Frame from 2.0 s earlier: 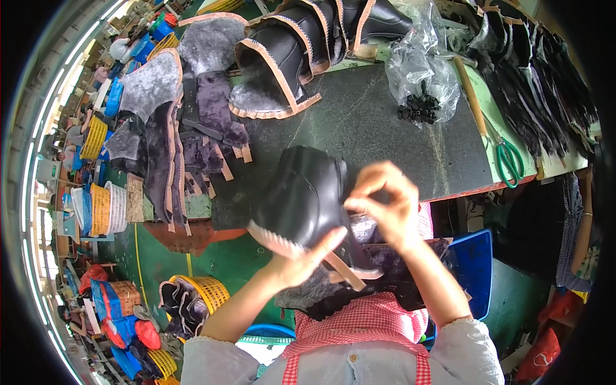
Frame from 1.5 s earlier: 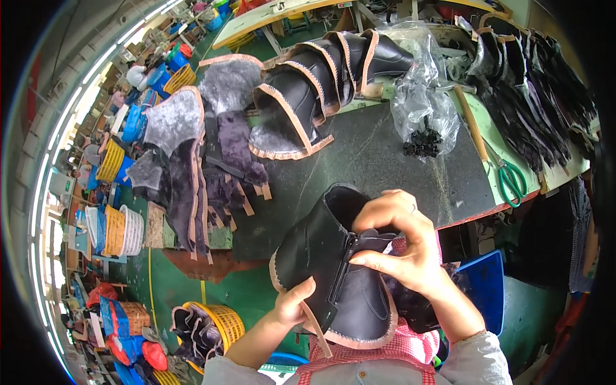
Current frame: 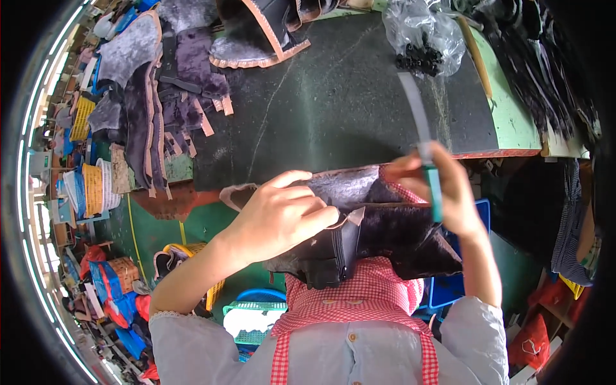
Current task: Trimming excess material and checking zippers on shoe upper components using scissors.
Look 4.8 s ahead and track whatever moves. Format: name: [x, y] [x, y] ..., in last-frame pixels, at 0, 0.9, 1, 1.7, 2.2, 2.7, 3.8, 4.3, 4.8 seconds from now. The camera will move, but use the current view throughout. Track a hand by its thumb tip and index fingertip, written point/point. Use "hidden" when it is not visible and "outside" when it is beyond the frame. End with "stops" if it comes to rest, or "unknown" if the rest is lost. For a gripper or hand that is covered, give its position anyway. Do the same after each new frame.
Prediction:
black fur-lined boot upper: [313, 243] [324, 241] [329, 244] [286, 274] [298, 101] [280, 68] [249, 100] stops
black fur-lined boot upper: [395, 239] [395, 239] [395, 239] [395, 239] [395, 239] [395, 239] [337, 238] [352, 250] [362, 259]
green-handled scissors: [426, 159] [365, 222] [398, 217] [379, 239] [506, 121] [510, 98] [514, 125] stops
left hand: [320, 223]/[327, 216] [322, 189]/[336, 177] [341, 213]/[346, 174] [329, 263]/[344, 254] [306, 162]/[275, 126] [320, 84]/[293, 66] [260, 265]/[279, 241] [306, 224]/[306, 212] [327, 230]/[316, 220]
right hand: [407, 181]/[414, 165] [350, 227]/[363, 206] [352, 218]/[371, 198] [376, 285]/[381, 241] [495, 128]/[502, 138] [510, 114]/[513, 98] [365, 231]/[359, 215] [317, 255]/[325, 253] [340, 239]/[349, 244]

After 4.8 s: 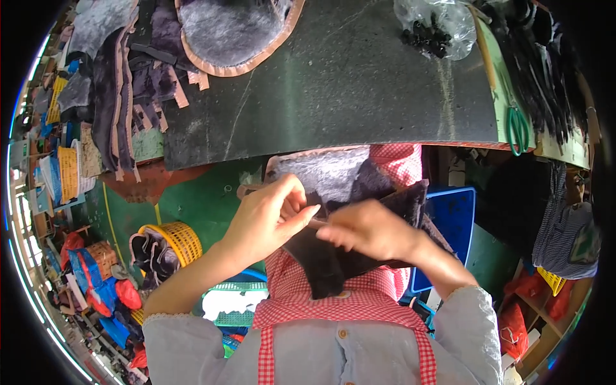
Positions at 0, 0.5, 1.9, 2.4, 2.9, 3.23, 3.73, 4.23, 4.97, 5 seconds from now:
black fur-lined boot upper: [351, 245] [350, 240] [339, 254] [342, 256] [342, 257] [341, 259] [338, 261] [339, 263] [322, 235] [321, 233]
small black zipper slider: hidden [397, 47] [322, 215] [325, 217] [330, 220] [336, 227] [331, 219] [334, 230] hidden hidden
left hand: [312, 213]/[300, 201] [309, 218]/[312, 205] [313, 219]/[308, 218] [314, 219]/[308, 216] [317, 217]/[311, 216] [319, 218]/[313, 218] [321, 217]/[314, 216] [326, 228]/[325, 227] [315, 262]/[314, 254] [314, 262]/[313, 254]
right hand: [328, 223]/[336, 229] [402, 51]/[401, 41] [333, 218]/[328, 195] [335, 216]/[334, 196] [337, 228]/[334, 214] [340, 226]/[333, 212] [337, 231]/[335, 210] [342, 238]/[344, 221] [346, 226]/[343, 208] [337, 228]/[336, 203]

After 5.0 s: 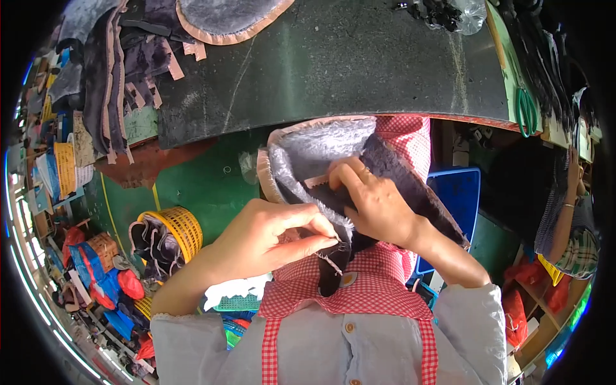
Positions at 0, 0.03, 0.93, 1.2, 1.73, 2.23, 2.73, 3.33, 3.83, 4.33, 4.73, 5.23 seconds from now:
black fur-lined boot upper: [327, 212] [326, 210] [346, 229] [348, 228] [348, 229] [349, 232] [347, 231] [338, 224] [367, 122] [345, 61] [347, 60] [336, 65]
left hand: [324, 242]/[322, 233] [323, 242]/[322, 233] [344, 223]/[347, 207] [343, 221]/[346, 206] [344, 217]/[347, 207] [346, 220]/[348, 210] [349, 221]/[348, 212] [329, 204]/[328, 197] [349, 215]/[337, 171] [321, 119]/[327, 106] [341, 136]/[353, 123] [341, 142]/[358, 134]
right hand: [354, 202]/[352, 182] [345, 204]/[344, 177] [368, 221]/[365, 204] [371, 225]/[373, 217] [368, 223]/[371, 209] [367, 223]/[379, 202] [366, 225]/[382, 211] [349, 249]/[348, 240] [385, 192]/[433, 185] [359, 147]/[374, 116] [352, 142]/[377, 115] [358, 143]/[373, 114]

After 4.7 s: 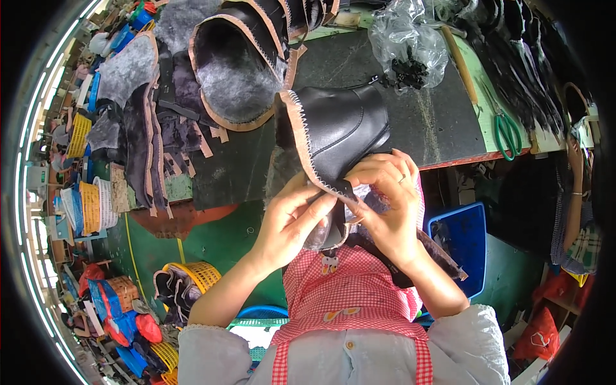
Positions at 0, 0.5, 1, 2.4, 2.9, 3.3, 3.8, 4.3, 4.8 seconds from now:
black fur-lined boot upper: [329, 144] [320, 150] [321, 148] [306, 184] [322, 206] [341, 147] [311, 267] [316, 273] [315, 281]
green-handled scissors: [502, 123] [502, 123] [502, 123] [502, 123] [502, 123] [502, 123] [507, 121] [355, 202] [357, 245]
left hand: [329, 202]/[339, 191] [328, 206]/[342, 198] [331, 209]/[339, 195] [264, 214]/[293, 158] [289, 221]/[291, 173] [319, 215]/[274, 139] [312, 248]/[342, 236] [303, 271]/[308, 267] [315, 264]/[315, 251]
right hand: [340, 205]/[354, 183] [343, 205]/[353, 182] [348, 204]/[351, 185] [367, 155]/[368, 140] [370, 187]/[369, 174] [423, 137]/[424, 126] [512, 133]/[516, 122] [341, 237]/[348, 221] [333, 270]/[343, 242]

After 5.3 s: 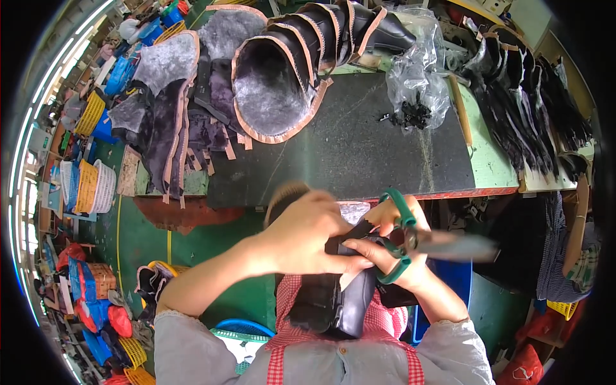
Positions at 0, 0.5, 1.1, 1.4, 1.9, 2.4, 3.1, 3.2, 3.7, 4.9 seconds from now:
black fur-lined boot upper: [332, 284] [277, 289] [297, 168] [268, 133] [217, 119] [241, 139] stops
black fur-lined boot upper: [356, 212] [356, 212] [356, 212] [356, 212] [356, 212] [356, 212] [328, 267] [328, 260] [338, 255] [327, 244]
green-handled scissors: [416, 241] [371, 255] [481, 157] [495, 159] stops
left hand: [358, 266]/[342, 240] [331, 283]/[338, 266] [296, 189]/[256, 174] [283, 185]/[264, 135] [256, 86]/[247, 93] [281, 231]/[295, 225] [318, 256]/[318, 248] [313, 254]/[313, 248] [318, 264]/[314, 261] [324, 242]/[322, 237]
right hand: [349, 245]/[382, 229] [371, 291]/[373, 259] [467, 171]/[471, 181] [497, 170]/[506, 159] [439, 208]/[436, 201] [371, 248]/[372, 224] [323, 274]/[332, 279] [324, 271]/[325, 275] [339, 268]/[337, 255] [376, 183]/[368, 179]

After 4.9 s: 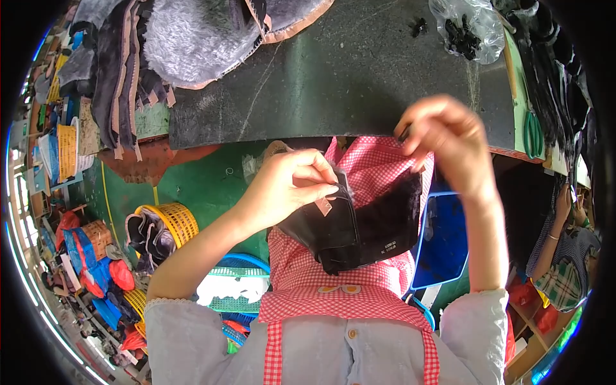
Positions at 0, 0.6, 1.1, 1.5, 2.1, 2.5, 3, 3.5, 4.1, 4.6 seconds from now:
black fur-lined boot upper: [351, 223] [346, 234] [342, 234] [339, 235] [342, 236] [349, 234] [339, 246] [332, 242] [336, 242] [337, 245]
small black zipper slider: [404, 134] [351, 183] [342, 191] [335, 188] [333, 184] hidden hidden hidden [335, 221] [337, 221]
left hand: [332, 190]/[330, 183] [339, 193]/[331, 188] [332, 192]/[331, 183] [323, 184]/[319, 178] [320, 180]/[316, 174] [319, 200]/[321, 199] [326, 241]/[327, 236] [310, 225]/[315, 223] [319, 221]/[324, 213] [322, 225]/[328, 214]
right hand: [419, 120]/[407, 111] [359, 187]/[355, 170] [354, 192]/[352, 179] [346, 187]/[342, 176] [340, 198]/[345, 187] [404, 187]/[413, 202] [339, 221]/[333, 200] [355, 213]/[336, 202] [346, 228]/[348, 218] [347, 231]/[350, 222]

